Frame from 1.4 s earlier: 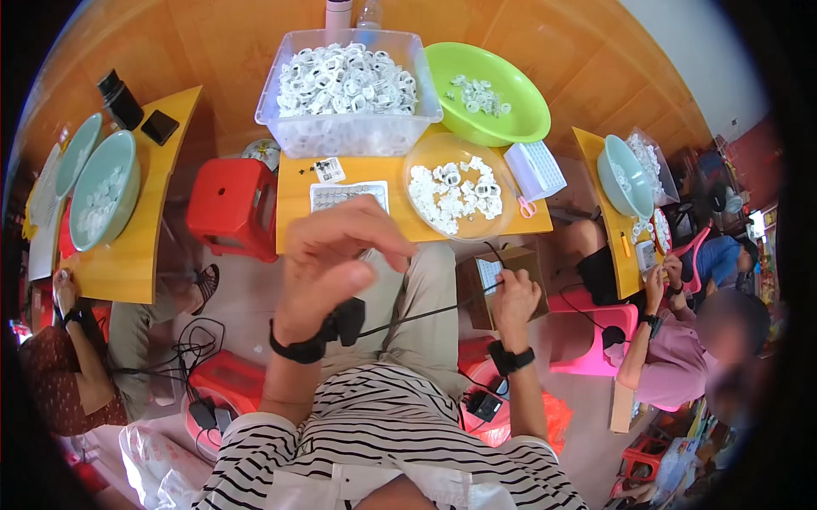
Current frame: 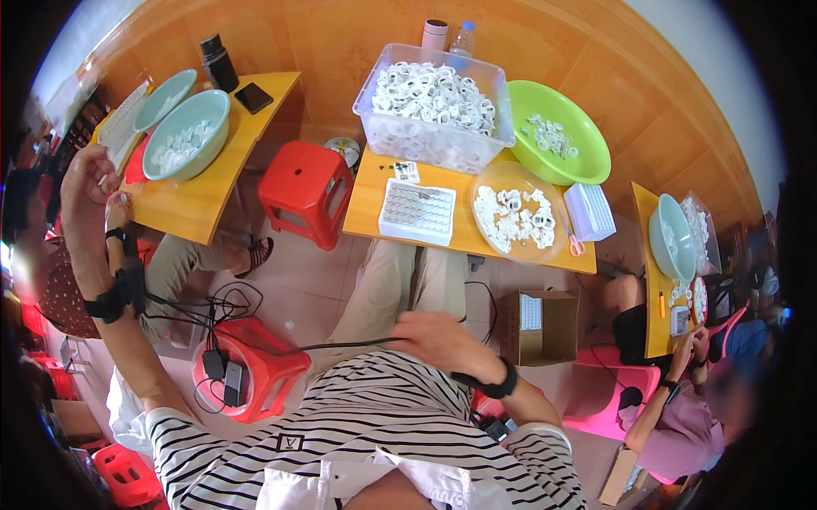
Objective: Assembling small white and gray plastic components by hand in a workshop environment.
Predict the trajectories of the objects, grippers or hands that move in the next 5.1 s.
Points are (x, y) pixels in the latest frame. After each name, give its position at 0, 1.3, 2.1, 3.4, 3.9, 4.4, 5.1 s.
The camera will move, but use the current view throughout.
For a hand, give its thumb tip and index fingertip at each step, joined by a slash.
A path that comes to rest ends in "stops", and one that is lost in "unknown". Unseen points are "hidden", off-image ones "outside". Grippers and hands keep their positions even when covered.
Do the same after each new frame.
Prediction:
black cable: (357, 343) (429, 326) stops
white round plastic housing: hidden hidden (526, 223) (419, 263) (420, 260) (418, 255) (427, 257)
left hand: (81, 166)/(97, 153) (393, 262)/(400, 261) (428, 275)/(434, 276) (409, 256)/(419, 254) (412, 251)/(422, 252) (405, 248)/(417, 246) (416, 253)/(426, 248)
right hand: (392, 347)/(397, 339) (528, 236)/(530, 230) (534, 224)/(534, 219) (449, 207)/(446, 194) (458, 209)/(457, 201) (448, 214)/(450, 209) (437, 264)/(435, 256)

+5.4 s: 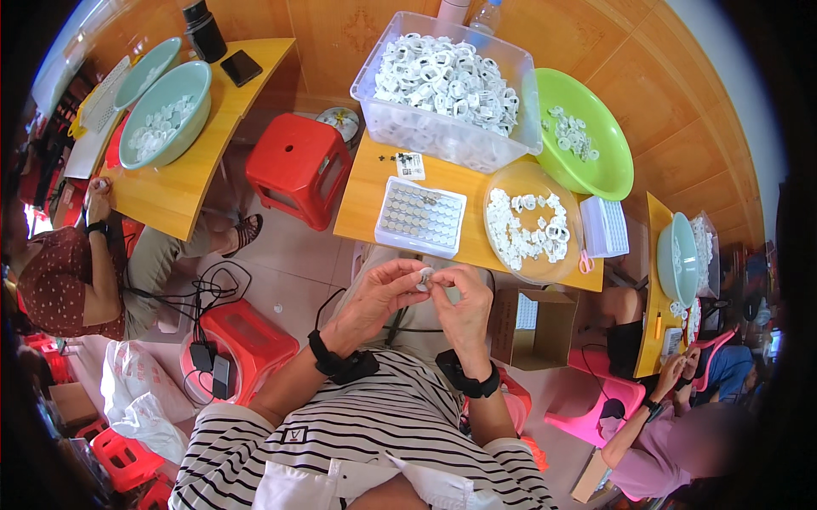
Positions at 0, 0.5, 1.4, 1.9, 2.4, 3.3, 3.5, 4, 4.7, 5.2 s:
silver button battery: (426, 279) (426, 278) (424, 280) (425, 281) (413, 274) (410, 275) hidden hidden hidden hidden
silver button battery: hidden hidden hidden hidden hidden (434, 262) (424, 276) (416, 281) (422, 280) (423, 281)
left hand: (415, 275)/(425, 267) (415, 271)/(425, 265) (415, 276)/(423, 270) (417, 277)/(425, 273) (399, 268)/(410, 262) (395, 268)/(408, 264) (405, 268)/(416, 264) (407, 273)/(416, 269) (413, 270)/(423, 269) (415, 273)/(424, 272)
right hand: (433, 284)/(435, 279) (434, 283)/(437, 274) (434, 285)/(434, 278) (431, 279)/(439, 270) (436, 202)/(444, 205) (438, 259)/(440, 252) (431, 278)/(433, 275) (424, 287)/(425, 277) (430, 283)/(431, 277) (428, 282)/(432, 278)

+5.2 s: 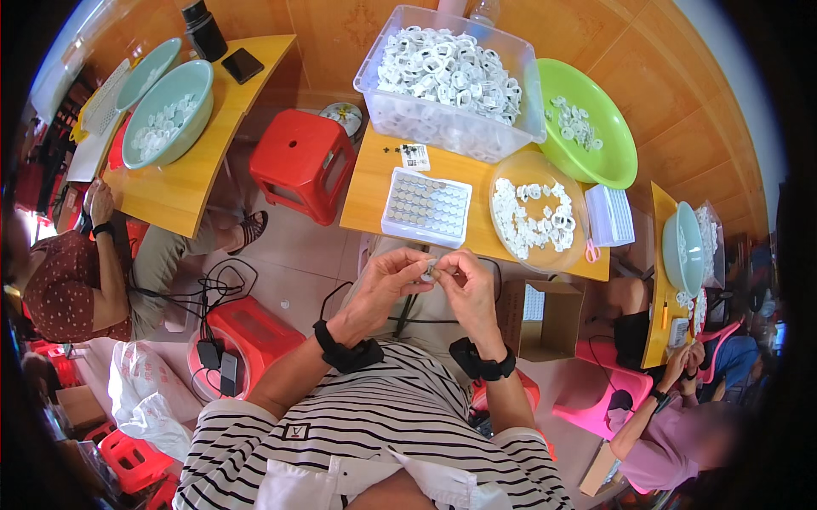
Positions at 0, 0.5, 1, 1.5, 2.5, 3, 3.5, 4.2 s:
white round plastic housing: (430, 270) (432, 273) (426, 275) (428, 273) (433, 271) (419, 273) (420, 275) (414, 277)
left hand: (423, 263)/(431, 262) (422, 266)/(432, 263) (420, 268)/(428, 266) (417, 266)/(426, 266) (423, 276)/(428, 262) (415, 273)/(417, 267) (417, 279)/(425, 265) (412, 280)/(421, 266)
right hand: (435, 273)/(439, 268) (435, 270)/(439, 263) (429, 273)/(430, 270) (433, 265)/(435, 265) (437, 272)/(443, 269) (424, 274)/(429, 273) (454, 265)/(454, 261) (524, 239)/(530, 229)

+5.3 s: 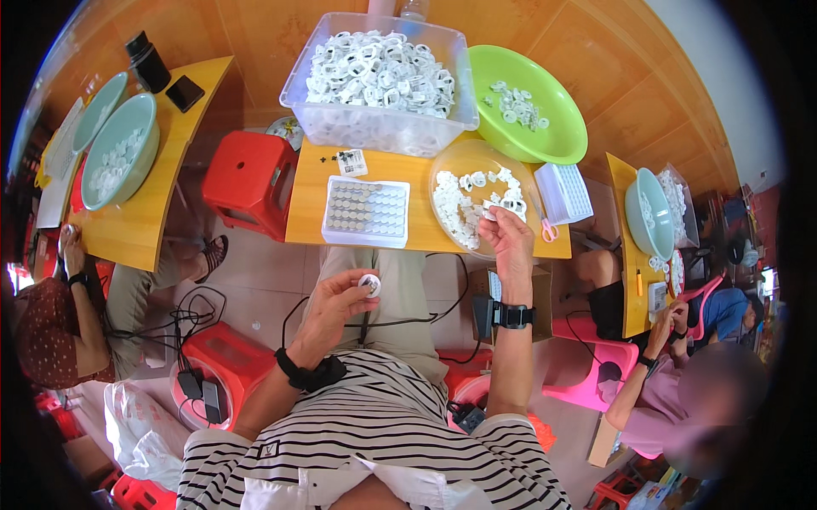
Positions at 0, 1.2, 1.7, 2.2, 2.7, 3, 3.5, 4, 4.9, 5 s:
small white plastic cover: (488, 214) (379, 277) stops
right hand: (494, 216)/(493, 207) (381, 282)/(382, 277) (381, 280)/(382, 275) (382, 280)/(383, 274) (385, 281)/(383, 274) (389, 281)/(390, 273) (385, 284)/(385, 279) (380, 284)/(380, 279) (389, 280)/(388, 271) (387, 283)/(387, 272)

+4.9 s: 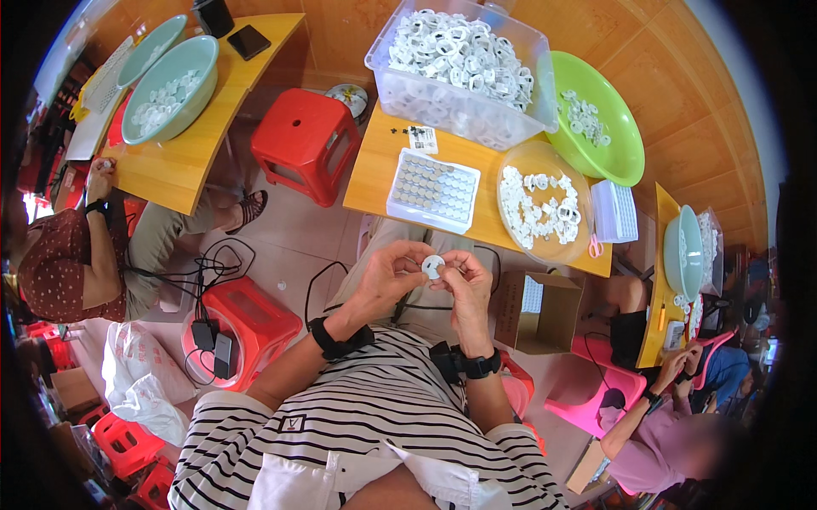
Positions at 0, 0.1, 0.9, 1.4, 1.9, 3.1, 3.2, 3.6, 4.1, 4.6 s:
white round plastic housing: hidden hidden hidden hidden hidden hidden hidden (529, 197) (465, 244) (425, 246)
left hand: (426, 274)/(430, 253) (428, 277)/(433, 253) (420, 278)/(436, 258) (427, 269)/(436, 256) (428, 264)/(432, 261) (417, 265)/(424, 261) (419, 267)/(426, 263) (419, 268)/(427, 266) (436, 271)/(441, 248) (417, 257)/(424, 236)
right hand: (441, 266)/(441, 257) (439, 269)/(440, 258) (433, 271)/(435, 259) (437, 268)/(445, 262) (439, 268)/(444, 263) (532, 187)/(531, 181) (530, 188)/(532, 184) (537, 195)/(534, 191) (478, 244)/(472, 235) (435, 254)/(438, 246)

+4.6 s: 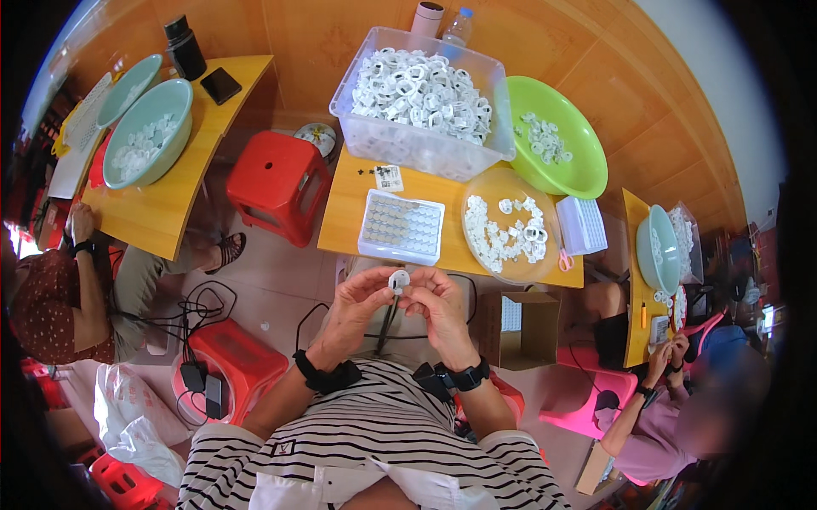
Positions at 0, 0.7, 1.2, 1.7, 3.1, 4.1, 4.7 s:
white round plastic housing: (398, 280) (375, 266) (378, 267) (387, 274) (387, 277) (395, 286) (402, 288)
silver button battery: hidden hidden (401, 245) (388, 276) (387, 277) hidden hidden
silver button battery: hidden hidden hidden hidden (411, 223) (395, 287) (403, 289)
left hand: (392, 292)/(397, 272) (361, 268)/(371, 254) (362, 268)/(374, 255) (379, 277)/(388, 262) (376, 278)/(386, 267) (386, 286)/(395, 275) (393, 288)/(404, 277)
right hand: (409, 287)/(411, 279) (408, 234)/(412, 231) (407, 246)/(411, 239) (399, 278)/(398, 270) (414, 223)/(416, 221) (407, 291)/(403, 284) (413, 293)/(409, 285)

